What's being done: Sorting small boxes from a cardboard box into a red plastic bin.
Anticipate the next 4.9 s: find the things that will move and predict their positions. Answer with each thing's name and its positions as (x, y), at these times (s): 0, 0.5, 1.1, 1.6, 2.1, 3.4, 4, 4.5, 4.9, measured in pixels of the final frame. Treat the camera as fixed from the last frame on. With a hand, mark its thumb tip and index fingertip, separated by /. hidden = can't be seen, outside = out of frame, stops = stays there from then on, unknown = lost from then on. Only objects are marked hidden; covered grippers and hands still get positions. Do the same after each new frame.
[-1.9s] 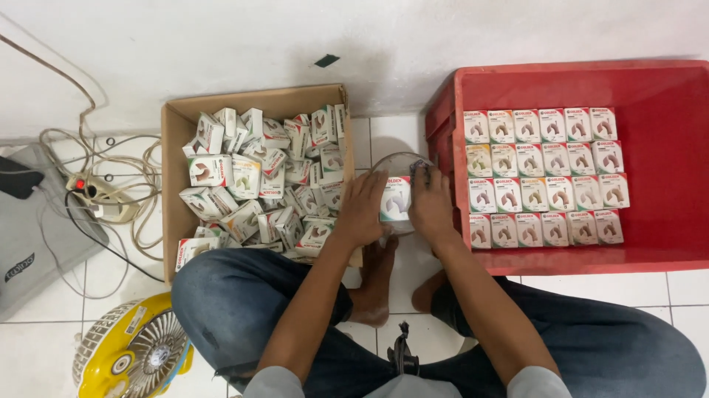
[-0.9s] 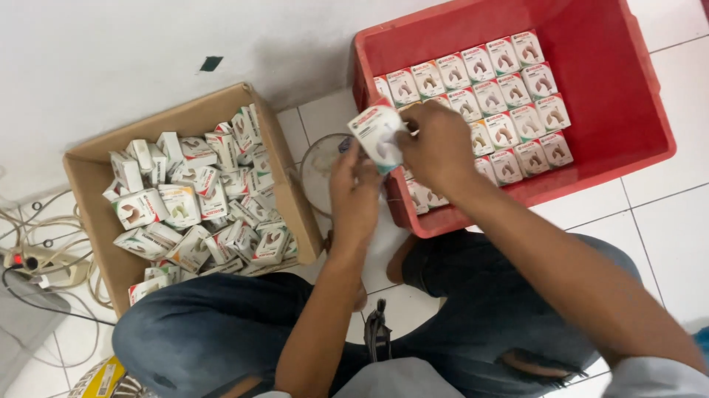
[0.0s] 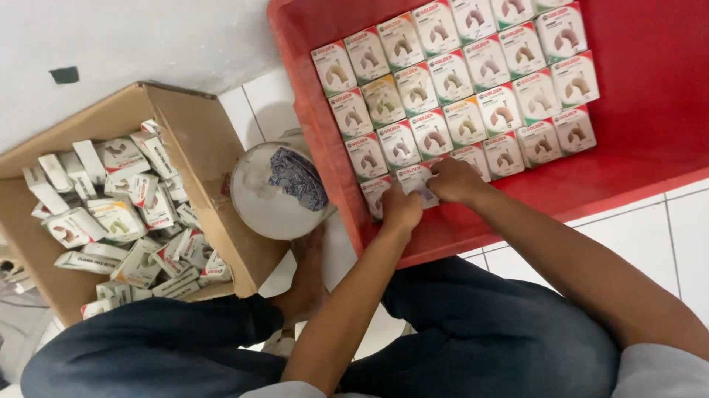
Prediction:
small white Golden cable clip box: hidden hidden hidden hidden hidden (121, 255) (207, 232) (255, 223) (245, 223)
blue patterned cloth: (298, 178) (298, 178) (298, 178) (298, 178) (298, 178) (298, 178) (298, 178) (298, 178) (281, 173)
left hand: (420, 193)/(409, 182) (414, 194)/(403, 191) (415, 194)/(388, 190) (315, 226)/(309, 185) (115, 261)/(112, 250) (120, 277)/(99, 266) (182, 236)/(156, 212) (256, 255)/(223, 200) (254, 252)/(219, 199)
right hand: (427, 182)/(430, 172) (427, 185)/(424, 177) (425, 186)/(430, 174) (430, 155)/(431, 139) (140, 234)/(129, 223) (128, 252)/(137, 227) (217, 205)/(215, 188) (261, 197)/(260, 185) (271, 194)/(271, 162)

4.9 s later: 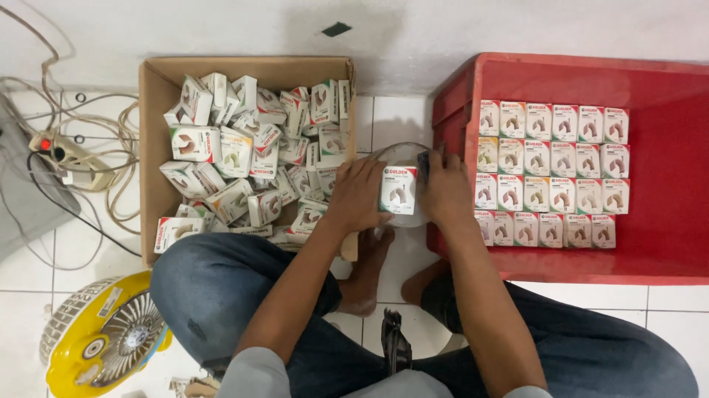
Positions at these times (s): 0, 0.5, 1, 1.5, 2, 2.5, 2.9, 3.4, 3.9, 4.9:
blue patterned cloth: (424, 167) (408, 171) (402, 194) (399, 201) (395, 204) (393, 192) (394, 174) (393, 185) (395, 198) (417, 180)
left hand: (392, 217)/(385, 164) (393, 217)/(387, 165) (394, 217)/(391, 166) (394, 217)/(389, 167) (394, 216)/(391, 165) (394, 216)/(389, 165) (396, 216)/(388, 163) (394, 215)/(390, 164) (390, 217)/(390, 164) (398, 220)/(401, 164)
right hand: (421, 177)/(432, 154) (417, 184)/(408, 167) (415, 203)/(404, 194) (410, 214)/(397, 204) (406, 218)/(393, 208) (398, 207)/(389, 197) (403, 188)/(392, 173) (399, 197)/(390, 184) (400, 209)/(386, 200) (417, 188)/(420, 169)

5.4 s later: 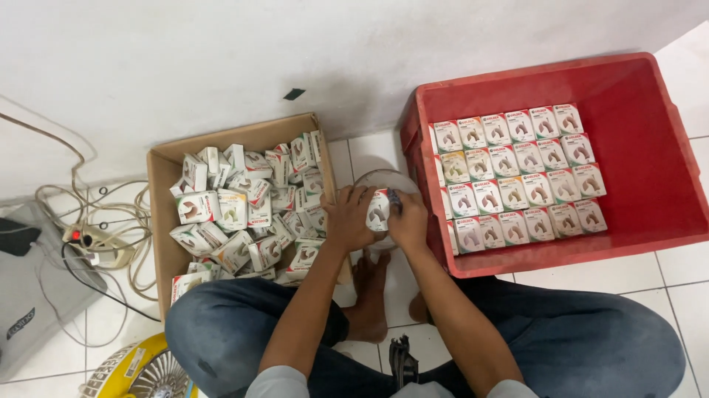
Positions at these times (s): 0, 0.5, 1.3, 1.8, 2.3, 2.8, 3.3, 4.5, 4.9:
blue patterned cloth: (394, 199) (395, 200) (411, 210) (402, 202) (401, 208) (400, 209) (400, 209) (399, 201) (396, 195)
left hand: (382, 220)/(376, 191) (397, 233)/(375, 190) (402, 227)/(365, 180) (377, 223)/(386, 187) (393, 221)/(384, 187) (391, 221)/(384, 187) (393, 222)/(389, 188) (391, 217)/(390, 188) (386, 219)/(388, 188)
right hand: (393, 204)/(395, 189) (394, 205)/(395, 193) (412, 215)/(406, 208) (401, 209)/(405, 199) (397, 214)/(397, 206) (398, 211)/(398, 202) (397, 212)/(398, 201) (392, 204)/(395, 192) (395, 203)/(394, 187)

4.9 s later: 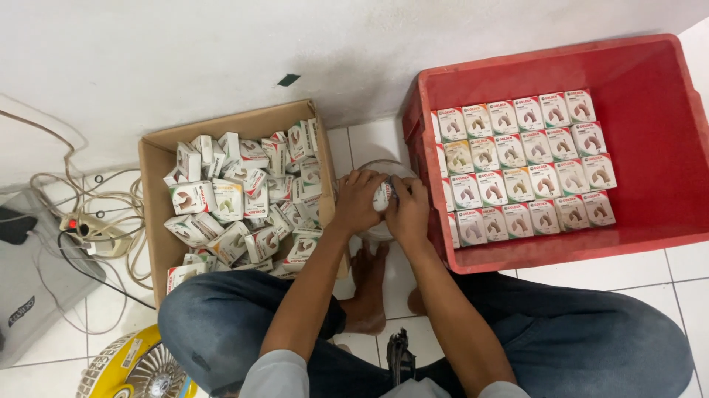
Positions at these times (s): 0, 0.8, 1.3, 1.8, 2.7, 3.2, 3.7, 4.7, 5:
blue patterned cloth: (395, 186) (420, 187) (403, 195) (400, 200) (394, 183) (408, 198) (402, 209) (373, 204) (372, 188)
left hand: (385, 210)/(387, 178) (398, 228)/(389, 167) (385, 217)/(376, 165) (388, 221)/(379, 173) (387, 220)/(378, 172) (387, 218)/(380, 172) (378, 178)/(374, 191) (374, 225)/(357, 171) (375, 225)/(357, 170)
right hand: (395, 194)/(394, 178) (421, 196)/(415, 181) (405, 203)/(403, 188) (400, 204)/(395, 187) (395, 188)/(393, 173) (408, 203)/(401, 194) (399, 200)/(395, 187) (387, 213)/(372, 208) (381, 194)/(370, 190)

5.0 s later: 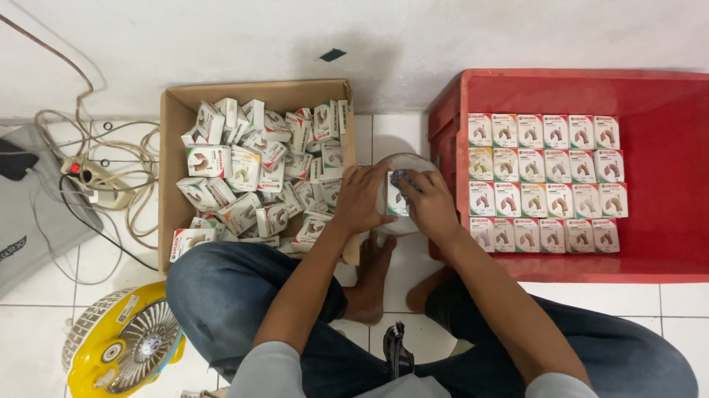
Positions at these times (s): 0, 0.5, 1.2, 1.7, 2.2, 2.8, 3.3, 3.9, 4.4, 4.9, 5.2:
small white Golden cable clip box: (399, 193) (401, 193) (394, 194) (402, 193) (404, 190) (404, 192) (397, 194) (397, 192) (423, 174) (624, 184) (620, 205)
blue patterned cloth: (400, 180) (400, 185) (398, 175) (405, 185) (387, 204) (406, 203) (425, 179) (434, 194) stops
left hand: (396, 218)/(388, 160) (396, 217)/(388, 161) (395, 218)/(388, 161) (395, 217)/(389, 160) (387, 203)/(387, 160) (398, 214)/(391, 162) (391, 218)/(386, 170) (386, 192)/(381, 171) (396, 172)/(395, 154) (551, 187)/(555, 155) (561, 213)/(556, 190)
right hand: (408, 188)/(399, 182) (406, 193)/(397, 188) (403, 185)/(395, 176) (411, 193)/(404, 183) (395, 214)/(383, 208) (412, 220)/(406, 205) (422, 189)/(432, 173) (397, 201)/(409, 177) (425, 180)/(442, 154) (596, 187)/(620, 158) (598, 216)/(607, 190)

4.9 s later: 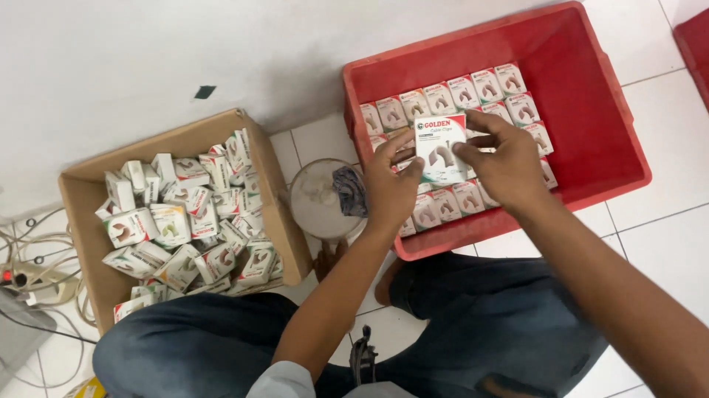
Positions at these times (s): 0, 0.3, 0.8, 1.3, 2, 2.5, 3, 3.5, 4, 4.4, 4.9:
small white Golden cable clip box: (441, 149) (474, 168) (463, 202) (454, 203) stops
left hand: (420, 162)/(413, 131) (460, 177)/(451, 156) (459, 194)/(453, 190) (442, 186)/(440, 186) (447, 215)/(439, 199) (439, 224)/(427, 198) (430, 230)/(418, 224) (444, 203)/(438, 198) (267, 195)/(266, 186) (187, 253)/(174, 267) (211, 250)/(196, 247)
right hand: (457, 149)/(470, 115) (490, 170)/(493, 143) (471, 200)/(469, 188) (466, 203)/(463, 199) (463, 208)/(458, 206) (460, 204)/(462, 207) (462, 202)/(464, 206) (472, 193)/(474, 188) (364, 201)/(377, 210) (218, 249)/(218, 244) (215, 244)/(228, 241)

